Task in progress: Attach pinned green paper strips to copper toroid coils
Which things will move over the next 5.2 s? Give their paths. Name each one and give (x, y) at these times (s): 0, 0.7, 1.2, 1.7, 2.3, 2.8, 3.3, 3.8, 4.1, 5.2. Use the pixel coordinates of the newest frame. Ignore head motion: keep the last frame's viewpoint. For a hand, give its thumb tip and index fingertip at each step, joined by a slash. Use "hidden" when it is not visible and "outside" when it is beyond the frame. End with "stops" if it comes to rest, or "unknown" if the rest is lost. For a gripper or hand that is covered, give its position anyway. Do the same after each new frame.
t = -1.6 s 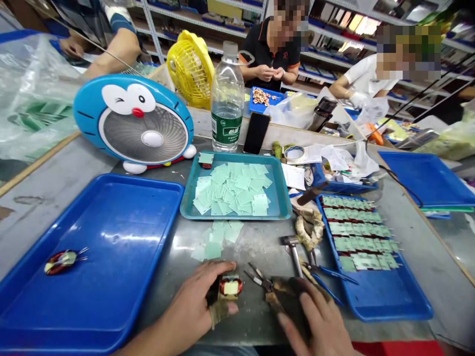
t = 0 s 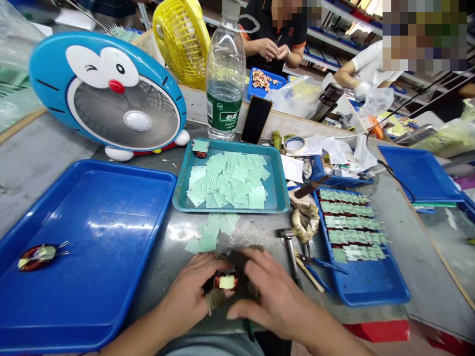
copper toroid coil with green paper strip: (226, 282) (226, 276) (228, 274) (167, 339) (142, 355) outside outside outside outside outside
small mallet with black handle: (294, 265) (300, 282) (272, 304) (248, 331) (223, 310) outside outside outside outside outside
left hand: (229, 289)/(233, 270) (235, 286)/(237, 272) (237, 285)/(236, 270) (177, 355)/(181, 336) outside/(154, 351) outside/(153, 351) outside outside outside outside
right hand: (235, 304)/(239, 272) (302, 306)/(300, 288) (272, 342)/(263, 344) outside (231, 349)/(225, 336) outside outside outside outside outside

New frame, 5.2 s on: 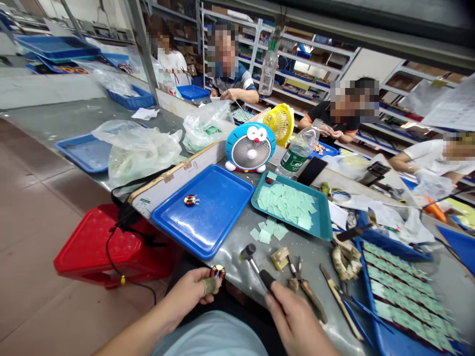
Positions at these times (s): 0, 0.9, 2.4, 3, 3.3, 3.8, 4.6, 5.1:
copper toroid coil with green paper strip: (218, 273) (221, 276) (289, 242) (298, 237) (296, 237) (272, 242) (285, 230) (285, 222)
small mallet with black handle: (260, 272) (244, 276) (327, 267) stops
left hand: (225, 279)/(222, 284) (226, 280)/(224, 287) (294, 244)/(297, 245) (300, 229)/(299, 225) (306, 232)/(299, 226) (270, 241)/(271, 235) (279, 222)/(294, 228) (281, 221)/(294, 220)
right hand: (269, 298)/(270, 309) (258, 294)/(255, 305) (292, 262)/(295, 248) (292, 258)/(310, 250) (295, 260)/(313, 250) (333, 285)/(334, 277) (328, 275)/(329, 272) (355, 257)/(352, 259)

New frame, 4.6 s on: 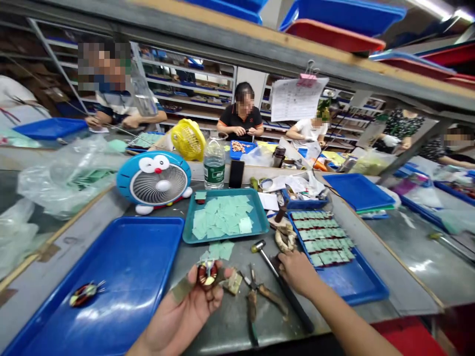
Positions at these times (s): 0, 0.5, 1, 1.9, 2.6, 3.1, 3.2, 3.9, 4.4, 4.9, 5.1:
copper toroid coil with green paper strip: (208, 274) (197, 272) (207, 269) (203, 274) (183, 296) (181, 313) (190, 312) (212, 294) (215, 294) (216, 291) (215, 290)
flat tweezers with beige wrapping: (298, 281) (298, 281) (285, 263) (276, 279) (271, 287) (277, 289) (279, 290) (254, 291) (252, 296) (285, 273) (286, 269)
left hand: (200, 269)/(218, 264) (189, 278)/(210, 261) (220, 277)/(206, 251) (219, 279)/(206, 256) (169, 281)/(201, 283) (161, 302)/(200, 303) (163, 343)/(202, 301) (224, 309)/(223, 277) (225, 308)/(222, 283) (232, 301)/(221, 279) (237, 301)/(224, 278)
right hand: (281, 267)/(281, 263) (288, 240)/(289, 241) (282, 273)/(279, 274) (269, 288)/(265, 272) (268, 295)/(262, 303) (268, 300)/(263, 299) (268, 301)/(263, 303) (244, 290)/(240, 280) (244, 292)/(238, 281) (275, 270)/(275, 269) (278, 267)/(278, 265)

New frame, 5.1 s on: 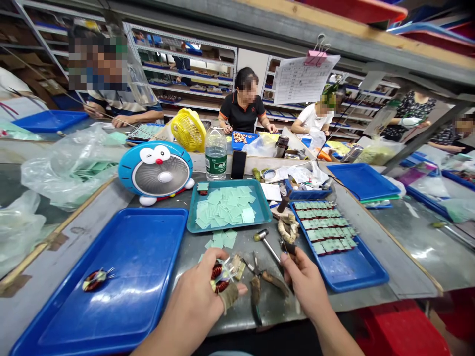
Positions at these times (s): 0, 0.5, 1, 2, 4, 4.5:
copper toroid coil with green paper strip: (220, 276) (220, 274) (221, 276) (231, 287) (357, 244) hidden
left hand: (241, 286)/(228, 265) (248, 289)/(230, 269) (242, 287)/(228, 268) (214, 291)/(235, 272) unknown
right hand: (280, 254)/(280, 252) (282, 257)/(281, 256) (276, 279)/(282, 290) (267, 300)/(263, 303) (358, 233)/(356, 234) (346, 275)/(345, 265)

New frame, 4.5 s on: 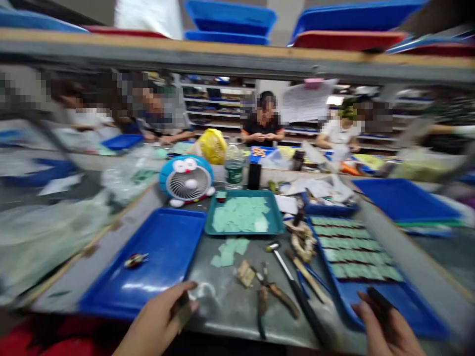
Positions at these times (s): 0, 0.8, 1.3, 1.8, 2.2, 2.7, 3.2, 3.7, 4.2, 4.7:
copper toroid coil with bare leads: (135, 261) (195, 280) (207, 275) (196, 282) (190, 286) (174, 278) (191, 278) (188, 283) (174, 291) (171, 314)
pliers with tape-wrapped handles: (265, 285) (262, 285) (269, 281) (247, 288) (245, 285) (242, 281) (241, 292) (247, 293) (240, 294) (248, 298)
left hand: (175, 298)/(176, 286) (202, 290)/(196, 273) (211, 281)/(223, 268) (203, 288)/(221, 282) (194, 282)/(222, 290) (182, 288)/(206, 283) (205, 296)/(212, 273) (207, 296)/(213, 274) (182, 288)/(207, 287) (179, 306)/(204, 319)
right hand: (360, 299)/(362, 289) (257, 301)/(262, 280) (271, 306)/(266, 284) (260, 305)/(253, 304) (260, 295)/(251, 297) (248, 302)/(236, 286) (249, 315)/(239, 300) (263, 313)/(247, 293) (252, 312)/(243, 304) (256, 312)/(246, 308)

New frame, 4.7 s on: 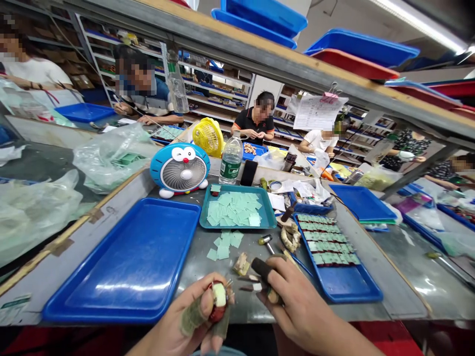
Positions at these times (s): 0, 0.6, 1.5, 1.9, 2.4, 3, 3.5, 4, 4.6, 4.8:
copper toroid coil with bare leads: (217, 300) (215, 267) (218, 276) (218, 275) (206, 296) (206, 290) (214, 283) (213, 287) (195, 309) (199, 309)
pliers with tape-wrapped handles: (263, 285) (260, 281) (253, 278) (253, 274) (246, 285) (242, 281) (246, 286) (249, 285) (245, 292) (246, 295)
left hand: (211, 294)/(230, 305) (215, 272)/(222, 256) (218, 278)/(232, 276) (223, 284)/(229, 277) (196, 300)/(220, 301) (202, 293)/(220, 298) (223, 293)/(226, 275) (221, 296)/(224, 274) (192, 317)/(212, 317) (194, 315)/(215, 313)
right hand: (271, 296)/(263, 293) (257, 300)/(257, 284) (263, 295)/(259, 290) (268, 286)/(260, 284) (267, 292)/(251, 287) (259, 293)/(245, 284) (256, 303)/(247, 293) (267, 304)/(250, 284) (263, 301)/(252, 299) (263, 300)/(252, 300)

